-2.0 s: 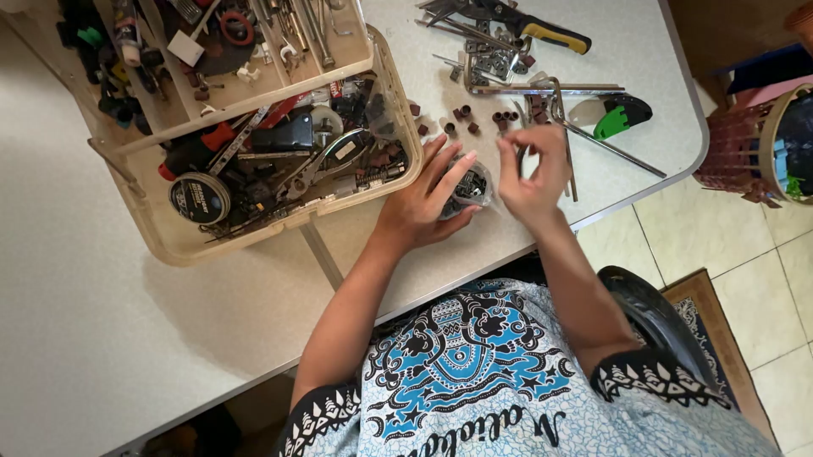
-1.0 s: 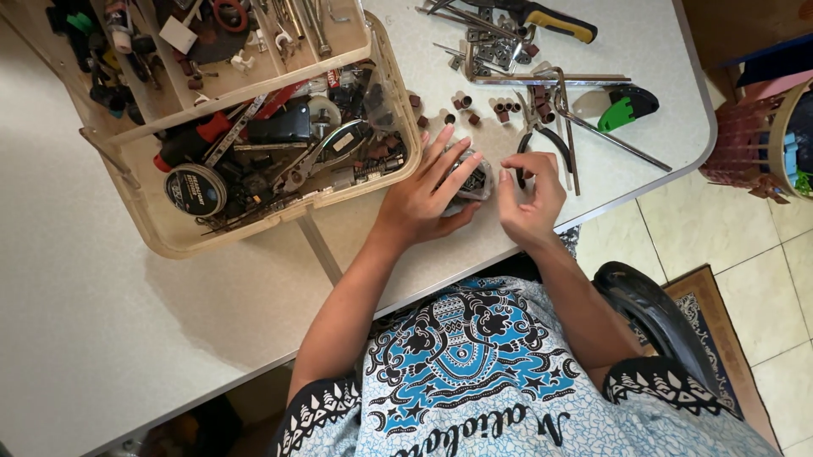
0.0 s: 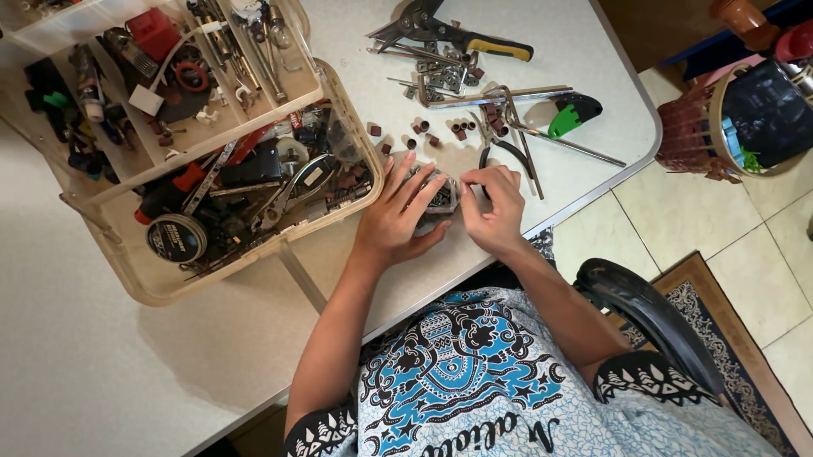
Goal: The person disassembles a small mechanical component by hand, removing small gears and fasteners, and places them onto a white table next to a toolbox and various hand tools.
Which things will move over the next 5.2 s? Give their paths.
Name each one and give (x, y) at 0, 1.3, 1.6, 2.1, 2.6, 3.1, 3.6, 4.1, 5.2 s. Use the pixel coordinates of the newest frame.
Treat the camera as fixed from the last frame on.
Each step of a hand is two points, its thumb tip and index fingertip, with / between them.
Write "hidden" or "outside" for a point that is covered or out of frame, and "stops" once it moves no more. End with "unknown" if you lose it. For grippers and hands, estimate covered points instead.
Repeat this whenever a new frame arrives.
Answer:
long L-shaped metal socket wrench: (493, 96) (493, 96) (493, 96) (493, 96) (504, 112) (496, 107) (494, 109) (487, 111) (487, 111)
left hand: (444, 221)/(442, 176) (478, 183)/(486, 156) (437, 105)/(446, 92) (425, 91)/(427, 91) (427, 96)/(427, 101) (413, 142)/(423, 132) (411, 144)/(421, 139) (397, 117)/(403, 109) (470, 126)/(481, 123)
right hand: (465, 185)/(465, 180) (453, 175)/(457, 145) (468, 164)/(471, 135) (473, 161)/(479, 135) (472, 162)/(477, 135) (471, 159)/(478, 130) (501, 153)/(536, 122) (499, 154)/(521, 124) (494, 153)/(528, 126)

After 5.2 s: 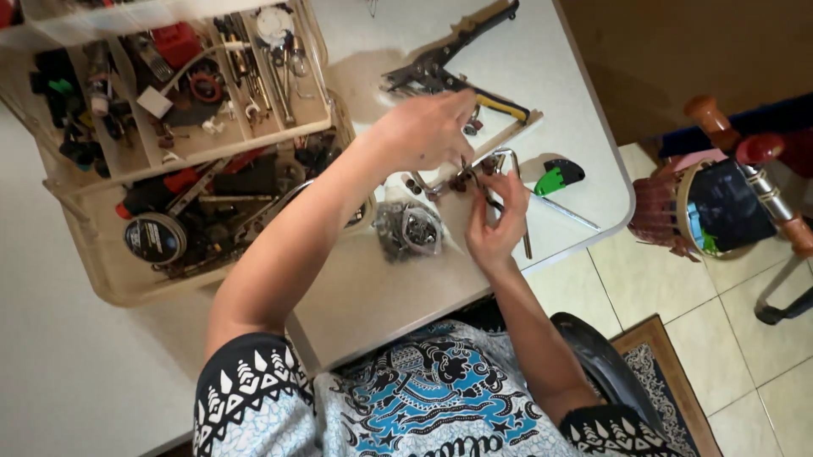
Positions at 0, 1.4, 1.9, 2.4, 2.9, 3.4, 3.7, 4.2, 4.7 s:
left hand: (459, 166)/(470, 164) (398, 271)/(399, 253) (399, 263)/(401, 255) (401, 263)/(401, 247) (401, 265)/(399, 250) (400, 268)/(397, 252) (399, 266)/(398, 255) (402, 264)/(403, 254) (403, 265)/(404, 252)
right hand: (479, 193)/(513, 172) (435, 250)/(431, 244) (430, 242)/(427, 232) (425, 243)/(420, 234) (426, 250)/(414, 237) (429, 255)/(416, 240) (463, 249)/(454, 249) (462, 236)/(458, 226) (462, 200)/(488, 166)

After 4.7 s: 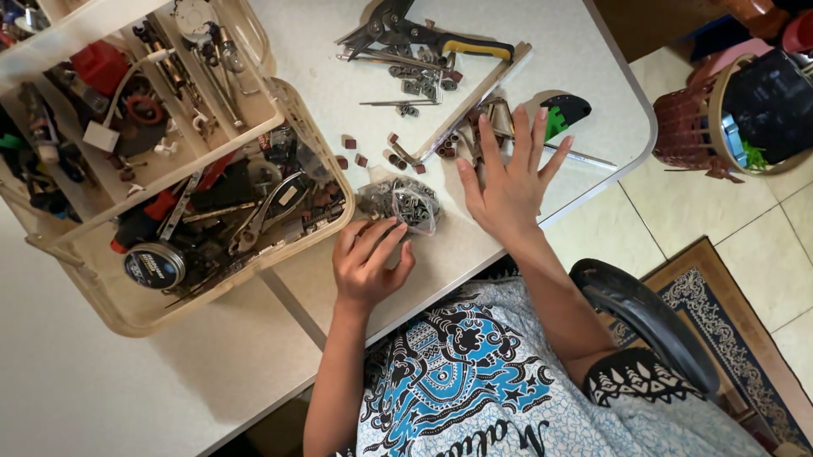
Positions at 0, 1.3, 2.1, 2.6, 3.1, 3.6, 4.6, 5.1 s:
small metal screw: hidden hidden hidden hidden hidden (419, 256) (390, 255) (413, 199)
left hand: (404, 239)/(402, 226) (486, 124)/(483, 122) (480, 131)/(478, 129) (483, 125)/(482, 118) (462, 180)/(459, 168) (431, 261)/(422, 252) (371, 268)/(376, 258) (375, 256)/(366, 249)
right hand: (460, 161)/(483, 120) (492, 159)/(540, 117) (486, 161)/(525, 114) (482, 166)/(513, 117) (471, 166)/(504, 121) (475, 173)/(479, 140) (402, 257)/(404, 252) (424, 200)/(422, 196)

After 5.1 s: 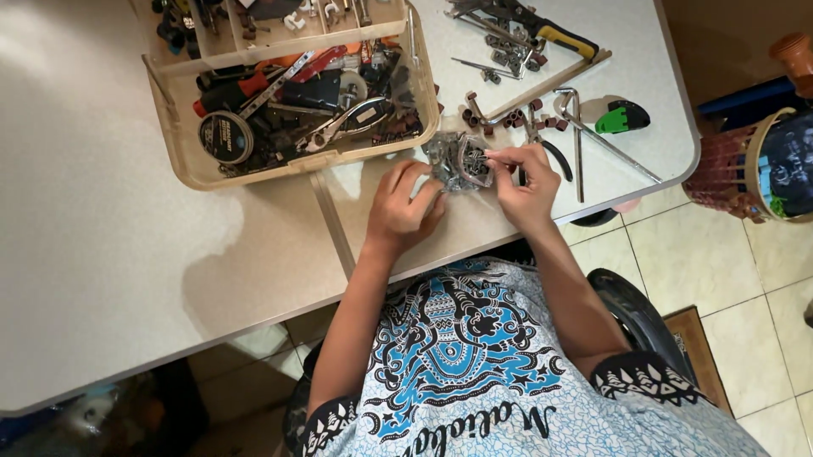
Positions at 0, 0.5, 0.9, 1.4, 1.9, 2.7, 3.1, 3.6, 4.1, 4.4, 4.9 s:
clear plastic bag of small metal fasteners: (460, 161) (459, 163) (463, 166) (463, 166) (463, 166) (478, 164) stops
left hand: (440, 196)/(436, 185) (438, 197)/(435, 184) (420, 186)/(428, 151) (427, 178)/(419, 159) (415, 180)/(419, 172) (441, 182)/(444, 171) (483, 187)/(484, 173) (463, 171)/(469, 163) (470, 180)/(478, 171) (467, 185)/(480, 170) (479, 182)/(481, 175)
right hand: (493, 161)/(495, 154) (493, 162)/(500, 153) (502, 161)/(507, 156) (510, 162)/(513, 154) (509, 164)/(508, 158) (511, 174)/(508, 164) (502, 181)/(507, 168) (495, 186)/(498, 174) (490, 183)/(491, 168) (486, 186)/(487, 175) (487, 186)/(491, 178)

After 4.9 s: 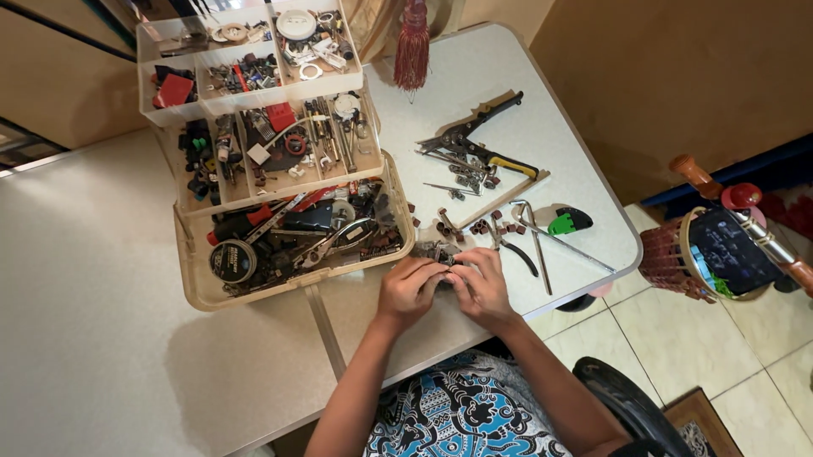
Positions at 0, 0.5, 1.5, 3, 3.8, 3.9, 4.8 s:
right hand: (451, 275)/(453, 268) (447, 275)/(451, 269) (445, 270)/(445, 266) (467, 266)/(448, 250) (471, 264)/(456, 240) (473, 260)/(459, 239) (465, 244)/(454, 228)

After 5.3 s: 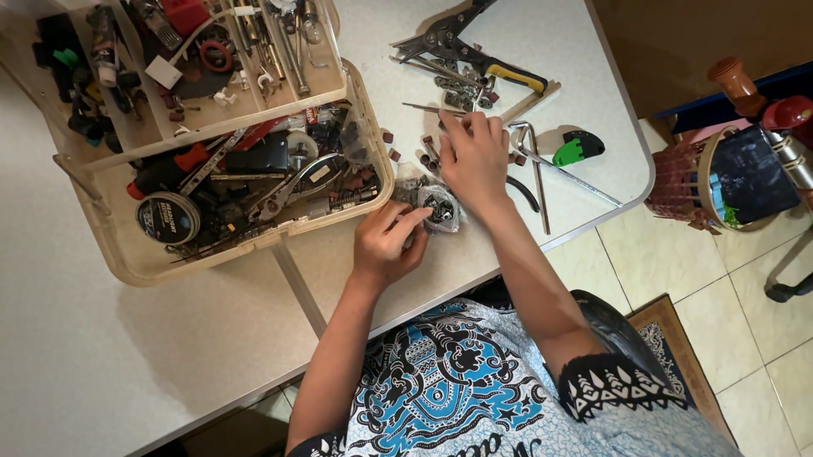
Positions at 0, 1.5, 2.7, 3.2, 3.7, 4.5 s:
left hand: (417, 225)/(427, 208) (417, 220)/(426, 197) (416, 223)/(426, 207) (418, 228)/(429, 219) stops
right hand: (444, 139)/(443, 115) (469, 184)/(468, 184) (449, 215)/(449, 208) (449, 216)/(449, 209) (450, 214)/(449, 207) (434, 175)/(426, 166)

